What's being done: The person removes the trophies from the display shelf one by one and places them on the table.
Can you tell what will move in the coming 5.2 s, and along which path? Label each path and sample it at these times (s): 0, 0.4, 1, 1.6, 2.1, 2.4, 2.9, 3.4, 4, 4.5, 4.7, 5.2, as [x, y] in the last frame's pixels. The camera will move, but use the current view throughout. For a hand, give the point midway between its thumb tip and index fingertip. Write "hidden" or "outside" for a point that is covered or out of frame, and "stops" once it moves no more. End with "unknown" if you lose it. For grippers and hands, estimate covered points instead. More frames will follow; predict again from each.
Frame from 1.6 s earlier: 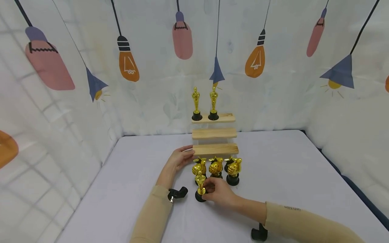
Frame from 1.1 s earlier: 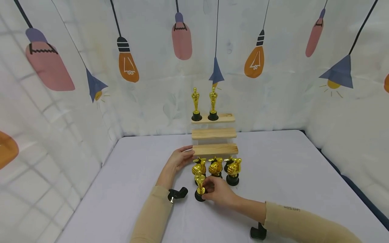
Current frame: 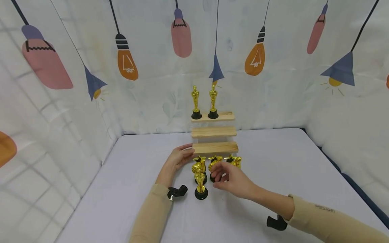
right hand: [206, 181] [212, 162] [218, 133] [219, 118] [218, 114] [215, 113] [213, 109] [210, 109] [207, 110] stops

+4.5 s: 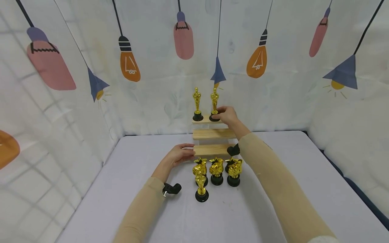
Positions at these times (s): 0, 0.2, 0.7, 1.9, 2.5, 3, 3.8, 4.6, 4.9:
gold statuette trophy: [215, 106] [215, 106] [214, 105] [215, 114] [217, 121] [219, 131] [222, 141] [224, 151] [223, 158]
right hand: [208, 112] [209, 112] [208, 112] [209, 123] [211, 130] [212, 141] [215, 152] [216, 165] [215, 171]

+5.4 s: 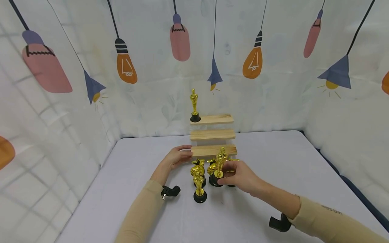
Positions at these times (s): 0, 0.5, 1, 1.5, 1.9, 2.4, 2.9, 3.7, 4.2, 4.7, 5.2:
gold statuette trophy: [219, 167] [218, 176] [217, 186] stops
right hand: [212, 179] [211, 188] [210, 198] [210, 198] [209, 199] [210, 198] [211, 194] [217, 193] [221, 192] [224, 185] [224, 160]

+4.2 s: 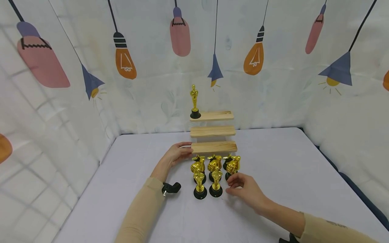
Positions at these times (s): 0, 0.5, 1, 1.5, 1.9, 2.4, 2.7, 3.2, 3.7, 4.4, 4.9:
right hand: [221, 189] [224, 182] [225, 157] [222, 141] [221, 124] [215, 116] [211, 112] [204, 109] [196, 109] [191, 110] [189, 110]

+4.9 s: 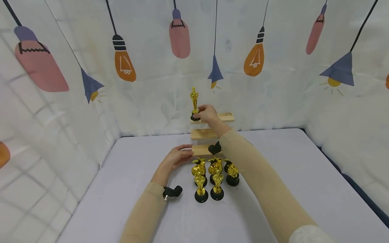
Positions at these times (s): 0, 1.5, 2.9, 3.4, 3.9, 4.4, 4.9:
gold statuette trophy: [195, 105] [198, 103] [212, 104] [220, 111] [231, 121] [242, 130] [251, 139]
right hand: [189, 112] [193, 112] [205, 112] [212, 119] [223, 131] [233, 140] [241, 150]

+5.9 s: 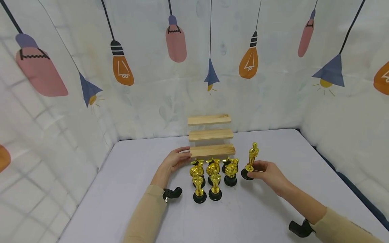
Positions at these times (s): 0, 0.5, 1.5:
gold statuette trophy: [251, 161] [248, 171] [237, 183]
right hand: [244, 172] [240, 181] [231, 192]

